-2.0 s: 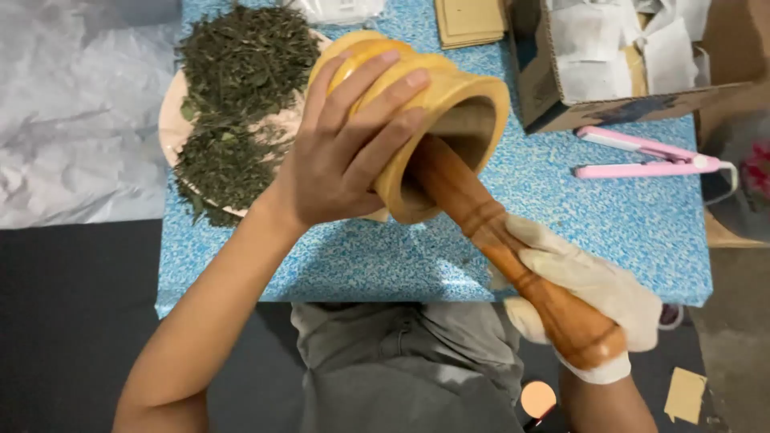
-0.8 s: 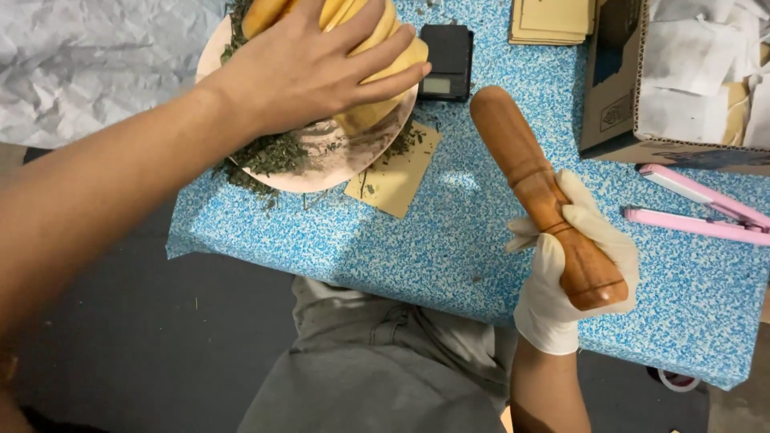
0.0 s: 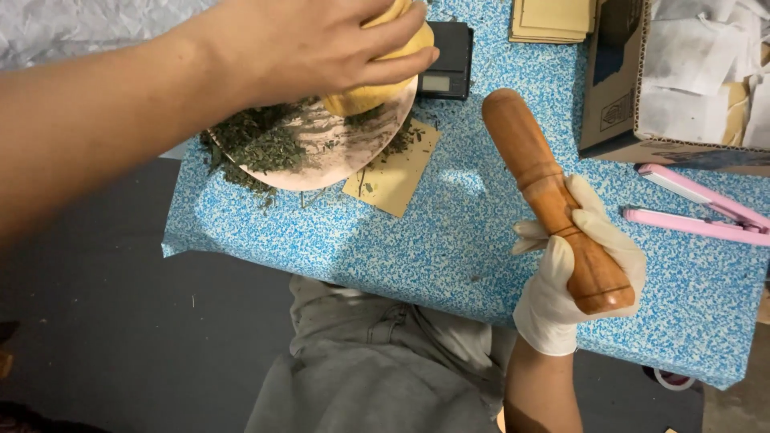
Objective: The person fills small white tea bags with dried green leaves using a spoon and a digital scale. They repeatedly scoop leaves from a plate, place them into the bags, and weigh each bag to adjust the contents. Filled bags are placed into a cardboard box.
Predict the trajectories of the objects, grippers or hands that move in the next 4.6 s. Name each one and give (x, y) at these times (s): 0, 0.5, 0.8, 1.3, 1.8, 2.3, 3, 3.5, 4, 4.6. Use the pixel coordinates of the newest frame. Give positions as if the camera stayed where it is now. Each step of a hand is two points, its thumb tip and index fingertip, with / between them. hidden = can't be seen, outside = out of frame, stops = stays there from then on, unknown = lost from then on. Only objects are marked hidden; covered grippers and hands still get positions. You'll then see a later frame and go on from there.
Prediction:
yellow wooden mortar: (361, 58) (580, 139) (592, 171) (572, 166) (578, 150) stops
brown wooden pestle: (557, 204) (672, 273) (679, 228) (693, 230) (689, 238) stops
left hand: (328, 33)/(427, 47) (558, 235)/(550, 59) (581, 247)/(587, 111) (552, 263)/(532, 95) outside outside (454, 16)/outside (452, 2)/outside outside (448, 9)/outside
right hand: (559, 235)/(581, 216) (715, 280)/outside (672, 202)/(723, 182) (703, 239)/(726, 196) (700, 374)/(677, 335) (445, 229)/(441, 203) outside outside outside outside

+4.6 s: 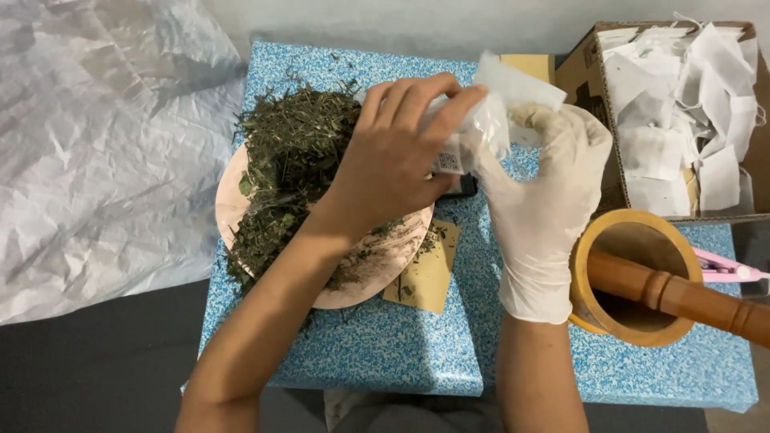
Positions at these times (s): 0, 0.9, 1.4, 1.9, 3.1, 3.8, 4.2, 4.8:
clear plastic packet with QR label: (467, 135) (429, 128) (432, 147) (421, 123) (420, 167) (440, 46) (430, 98) (430, 98)
bunch of empty white tea bags: (520, 87) (528, 107) (504, 108) (574, 90) (554, 97) (545, 100) (502, 147) (463, 307)
left hand: (486, 165)/(477, 93) (445, 162)/(420, 82) (435, 178)/(437, 104) (438, 162)/(416, 82) (436, 138)/(434, 117) (468, 62)/outside (453, 52)/(451, 14) (460, 293)/(461, 268)
right hand: (478, 129)/(518, 116) (536, 132)/(515, 126) (503, 132)/(502, 131) (595, 123)/(597, 132) (572, 124)/(563, 133) (557, 127)/(576, 127) (529, 164)/(567, 129) (586, 383)/(626, 373)

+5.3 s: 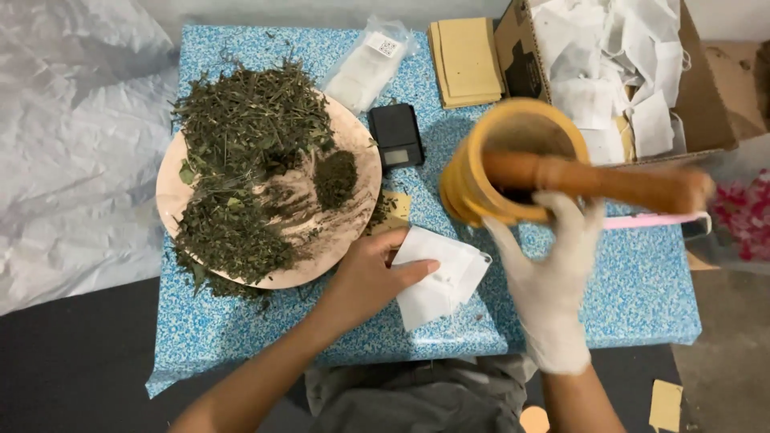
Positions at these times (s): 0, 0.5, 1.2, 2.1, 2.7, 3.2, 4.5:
yellow wooden mortar: (511, 165) (488, 77) (491, 70) stops
brown wooden pestle: (598, 182) (574, 65) (570, 53) stops
bunch of empty white tea bags: (439, 277) (460, 260) (462, 208) stops
single white tea bag: hidden hidden (472, 191) (455, 196) (443, 209) (446, 238) (443, 208)
left hand: (433, 263)/(435, 250) (460, 251)/(444, 253) (464, 204)/(474, 174) (430, 215)/(436, 177) (441, 226)/(444, 165) (441, 241)/(467, 193) (449, 218)/(445, 169)
right hand: (489, 217)/(538, 195) (467, 116)/(514, 97) (510, 173)/(535, 143) (486, 196)/(487, 184) (445, 219)/(461, 219) (448, 231)/(453, 240) (463, 204)/(459, 206)

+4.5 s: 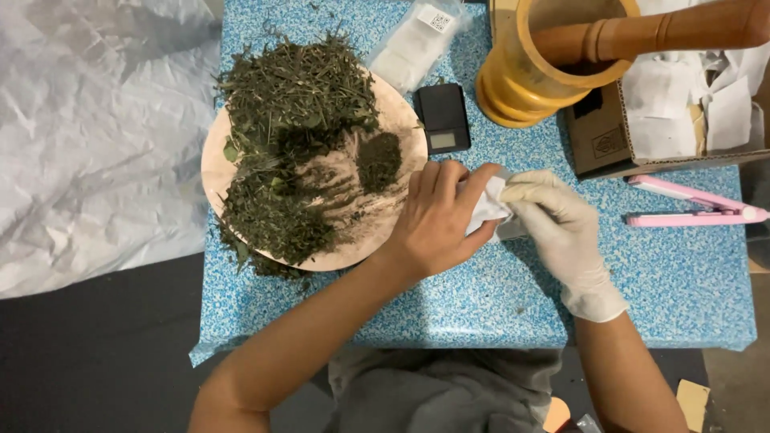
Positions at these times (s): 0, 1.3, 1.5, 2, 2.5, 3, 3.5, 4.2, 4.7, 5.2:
single white tea bag: (488, 202) (485, 192) (482, 194) (492, 192) (493, 205) (494, 217) (495, 230) (480, 259) (347, 253) (374, 197)
clear plastic spoon: (265, 166) (265, 166) (265, 166) hidden hidden hidden (336, 83) (405, 124) (387, 146) (390, 159)
left hand: (493, 213)/(496, 163) (484, 201)/(488, 153) (481, 201)/(484, 150) (475, 188)/(492, 163) (485, 188)/(496, 173) (495, 248)/(465, 244) (522, 245)/(522, 232) (493, 285)/(494, 226) (356, 270)/(337, 228) (371, 212)/(355, 190)
right hand: (509, 199)/(505, 201) (495, 202)/(503, 195) (496, 203)/(503, 197) (492, 206)/(495, 198) (384, 183)/(380, 151) (237, 170)/(251, 157) (371, 94)/(369, 88) (422, 116)/(427, 122) (405, 151)/(434, 121) (420, 164)/(415, 155)

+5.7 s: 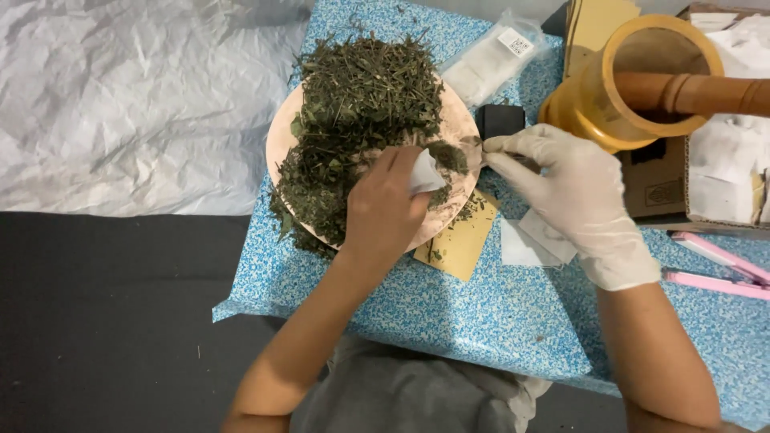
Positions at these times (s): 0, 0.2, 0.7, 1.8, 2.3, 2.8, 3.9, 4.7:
single white tea bag: (425, 173) (433, 177) (437, 186) (442, 202) (443, 194) (423, 192) (487, 122) (481, 136)
clear plastic spoon: (467, 153) (485, 154) (479, 180) hidden hidden (494, 154) (384, 205) (384, 205)
left hand: (422, 188)/(417, 155) (434, 198)/(429, 153) (454, 207)/(439, 157) (478, 221)/(470, 179) (474, 214)/(460, 182) (453, 205)/(438, 178) (535, 117)/(517, 97) (519, 131)/(507, 107)
right hand: (489, 158)/(492, 149) (511, 161)/(510, 139) (493, 179)/(492, 161) (470, 167)/(492, 185) (479, 179)/(490, 172) (540, 147)/(536, 145) (511, 194)/(524, 162) (508, 192)/(522, 156)

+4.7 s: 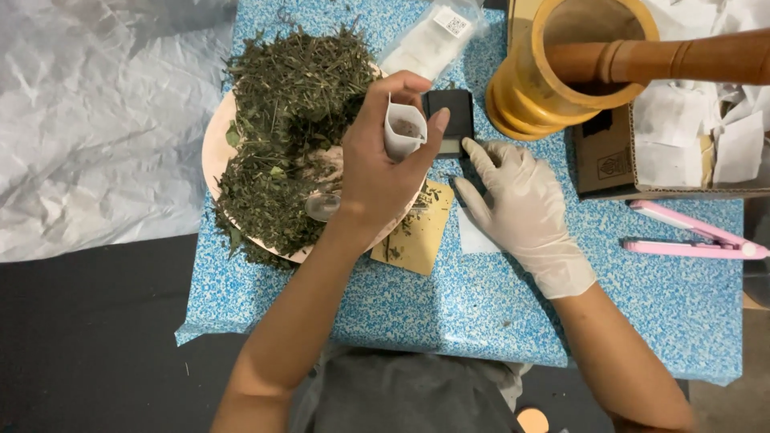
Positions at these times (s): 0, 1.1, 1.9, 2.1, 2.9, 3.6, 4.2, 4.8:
single white tea bag: (404, 129) (395, 132) (437, 152) (451, 151) (474, 143) (473, 134) (458, 116) (458, 116)
small black digital scale: (450, 123) (442, 128) (460, 150) stops
left hand: (443, 119)/(425, 96) (434, 125)/(416, 98) (463, 153)/(449, 105) (463, 173)/(458, 101) (457, 136)/(457, 127) (445, 129)/(445, 109) (447, 141)/(453, 121) (442, 134)/(448, 110)
right hand: (458, 179)/(467, 140) (441, 147)/(434, 84) (468, 163)/(467, 133) (463, 161)/(468, 153) (505, 136)/(508, 130) (491, 143)/(497, 139) (496, 124)/(501, 110) (528, 120)/(527, 118)

